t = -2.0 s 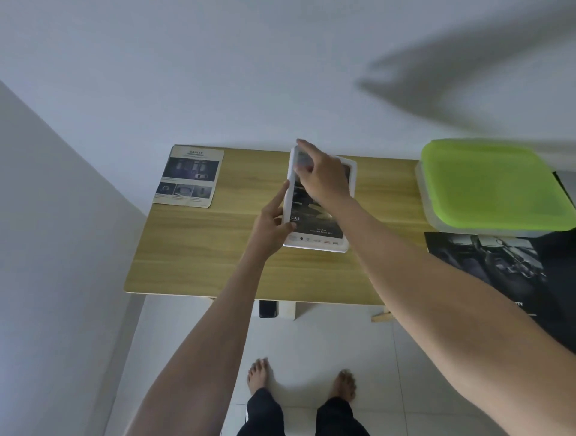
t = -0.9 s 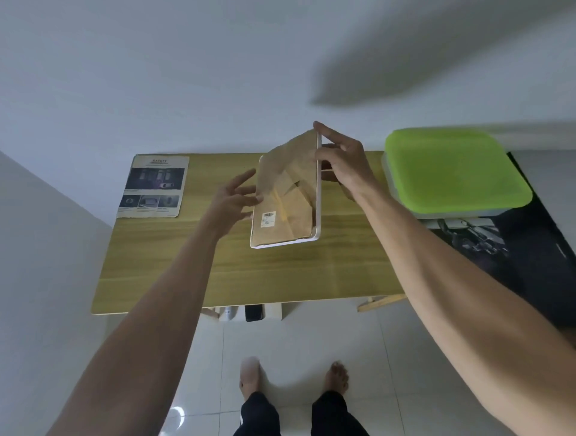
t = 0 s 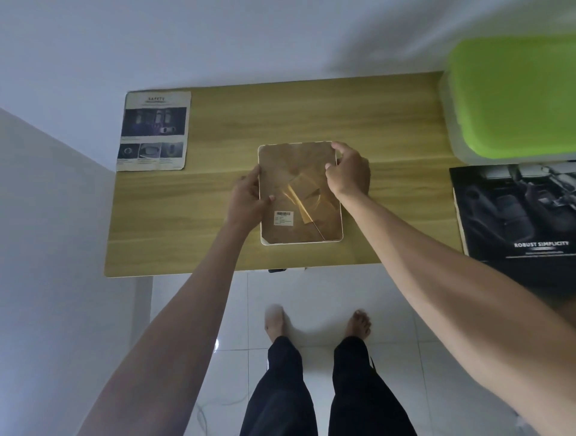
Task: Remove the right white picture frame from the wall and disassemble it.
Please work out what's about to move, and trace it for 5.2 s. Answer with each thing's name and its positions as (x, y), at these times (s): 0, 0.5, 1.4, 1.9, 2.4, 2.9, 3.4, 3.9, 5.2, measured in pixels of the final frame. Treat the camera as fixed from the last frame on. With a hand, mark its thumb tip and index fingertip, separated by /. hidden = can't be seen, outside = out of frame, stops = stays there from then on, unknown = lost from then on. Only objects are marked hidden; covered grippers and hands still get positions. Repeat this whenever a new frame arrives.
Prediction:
brown backing board: (300, 192) (299, 192) (304, 189) (320, 169) (392, 185) (399, 195) (395, 191) stops
car picture with specification table on back: hidden hidden (318, 211) (318, 211) (318, 211) (318, 211) (318, 211) (300, 196) (466, 207)
left hand: (275, 199)/(261, 167) (298, 253)/(262, 175) (298, 249)/(257, 173) (302, 175)/(279, 143) (373, 188)/(355, 156) (371, 195)/(368, 189) (310, 188)/(282, 168) (303, 206)/(281, 179) (429, 208)/(431, 181)
right hand: (332, 163)/(335, 141) (312, 168)/(330, 147) (332, 153)/(332, 140) (353, 134)/(357, 119) (400, 174)/(416, 152) (406, 181)/(420, 164) (351, 176)/(347, 159) (324, 194)/(329, 172) (505, 212)/(498, 183)

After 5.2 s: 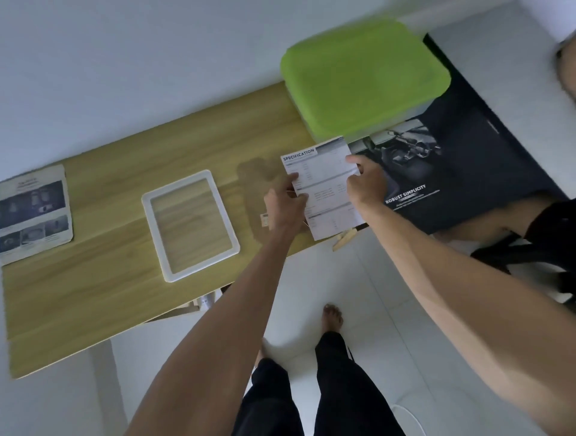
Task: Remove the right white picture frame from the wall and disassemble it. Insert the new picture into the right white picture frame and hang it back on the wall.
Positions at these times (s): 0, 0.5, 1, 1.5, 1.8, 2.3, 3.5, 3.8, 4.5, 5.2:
car picture with specification table on back: (324, 188) (362, 182) (361, 184) (373, 178) stops
yellow truck picture with safety page on back: (32, 214) (32, 214) (32, 214) (32, 214) (32, 214) (44, 209) (91, 187) (163, 198) (193, 222) (189, 224)
left hand: (300, 198)/(294, 175) (342, 188)/(332, 169) (338, 179)/(329, 168) (189, 196)/(183, 188) (57, 236)/(50, 233) (16, 234)/outside (63, 225)/(51, 198) (138, 220)/(126, 203) (174, 247)/(160, 228) (179, 229)/(163, 215)
right hand: (360, 181)/(349, 159) (397, 173)/(384, 153) (385, 167)/(380, 150) (260, 173)/(252, 161) (144, 208)/(135, 193) (61, 223)/(63, 207) (121, 189)/(102, 168) (183, 197)/(179, 172) (224, 225)/(216, 197) (220, 209)/(225, 187)

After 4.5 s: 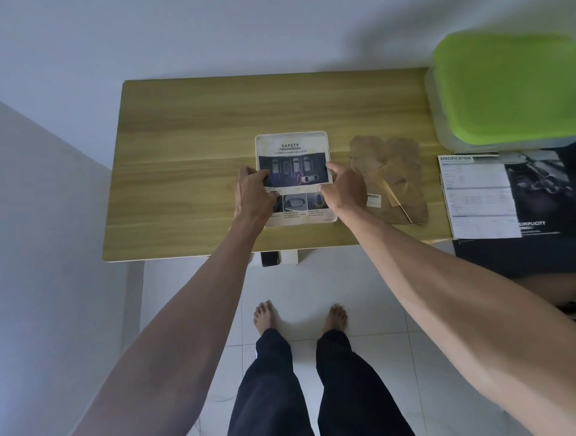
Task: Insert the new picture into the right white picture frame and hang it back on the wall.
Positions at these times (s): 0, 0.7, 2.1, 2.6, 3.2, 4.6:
brown backing board: (387, 179) (387, 179) (349, 153) (291, 176) stops
yellow truck picture with safety page on back: (293, 178) (294, 178) (304, 203) hidden hidden hidden
left hand: (274, 194)/(266, 172) (288, 179)/(276, 161) (337, 154)/(312, 131) (280, 179)/(258, 158) (285, 182)/(267, 164) (285, 203)/(267, 162)
right hand: (328, 190)/(327, 161) (330, 173)/(340, 154) (368, 155)/(381, 128) (308, 179)/(320, 154) (311, 180)/(322, 159) (319, 204)/(328, 158)

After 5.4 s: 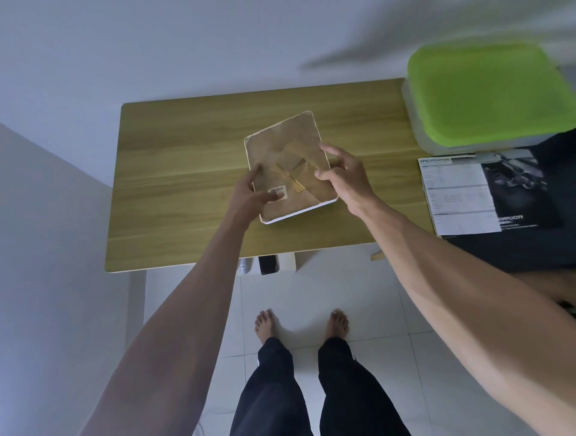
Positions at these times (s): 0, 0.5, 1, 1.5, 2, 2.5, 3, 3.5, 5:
white picture frame: (289, 167) (313, 115) (296, 108) (295, 101) outside hidden hidden hidden hidden
brown backing board: (289, 167) (308, 118) hidden hidden hidden hidden hidden hidden hidden
yellow truck picture with safety page on back: hidden hidden (296, 104) (295, 100) outside hidden hidden hidden hidden
left hand: (282, 198)/(262, 167) (297, 102)/(269, 80) (284, 108)/(274, 70) (252, 112)/(250, 66) outside unknown
right hand: (317, 176)/(319, 146) (316, 127)/(321, 82) (288, 119)/(305, 71) (341, 99)/(336, 71) outside unknown

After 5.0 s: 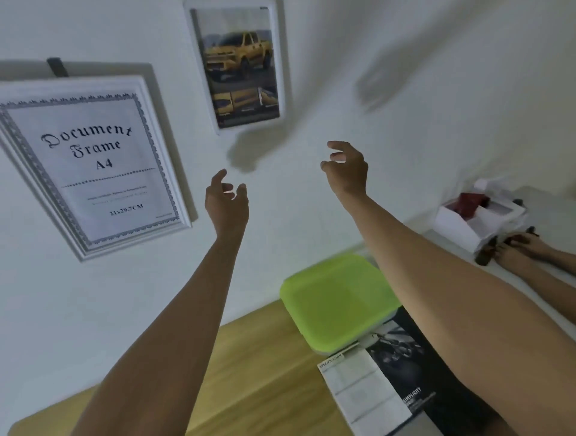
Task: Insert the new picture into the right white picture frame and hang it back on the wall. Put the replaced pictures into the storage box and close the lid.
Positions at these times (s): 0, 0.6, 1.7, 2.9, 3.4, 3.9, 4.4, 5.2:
green storage box lid: (340, 301) (340, 301) (340, 300) (242, 347) outside outside stops
black car interior picture: (402, 364) (402, 364) (402, 364) (402, 364) (402, 364) (402, 364) (402, 364) (396, 379)
left hand: (239, 185)/(225, 171) (301, 299)/(288, 297) (313, 309)/(291, 303) (207, 370)/(174, 358) outside outside (250, 395)/(232, 384) (376, 390)/(338, 372)
right hand: (327, 167)/(328, 146) (377, 272)/(375, 262) (381, 289)/(385, 275) (284, 340)/(293, 307) (234, 426)/(253, 382) (242, 425)/(258, 387) (328, 360)/(325, 346) (408, 368)/(401, 343)

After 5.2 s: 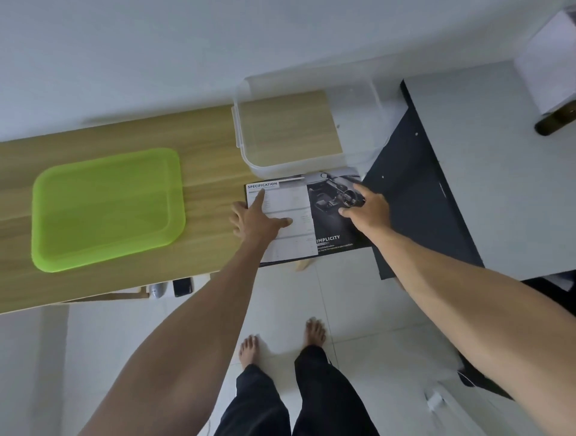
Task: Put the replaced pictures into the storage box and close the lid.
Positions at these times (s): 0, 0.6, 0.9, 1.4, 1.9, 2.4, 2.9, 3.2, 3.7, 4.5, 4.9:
car picture with specification table on back: (283, 220) (286, 219) (288, 220) (278, 192) (273, 119) (275, 132) (286, 134) (280, 132) stops
green storage box lid: (108, 209) (108, 209) (108, 209) (108, 209) (108, 209) (108, 209) (108, 209) (108, 209) (108, 209) (106, 204) (108, 152)
black car interior picture: (326, 216) (326, 217) (327, 218) (328, 194) (324, 125) (312, 140) (321, 141) (344, 128) stops
left hand: (292, 218)/(262, 191) (291, 221)/(271, 188) (289, 223)/(276, 190) (278, 198)/(266, 156) (275, 124)/(261, 83) (277, 126)/(261, 99) (280, 108)/(259, 85) (219, 102)/(197, 83) (71, 184)/(51, 175) (63, 213)/(32, 195) (62, 160)/(24, 139)
right hand: (340, 210)/(350, 185) (341, 215)/(348, 186) (345, 216)/(357, 185) (348, 198)/(367, 160) (344, 121)/(360, 83) (336, 129)/(339, 109) (334, 119)/(341, 101) (289, 112)/(296, 87) (162, 180)/(170, 153) (155, 206)/(169, 175) (161, 150)/(177, 114)

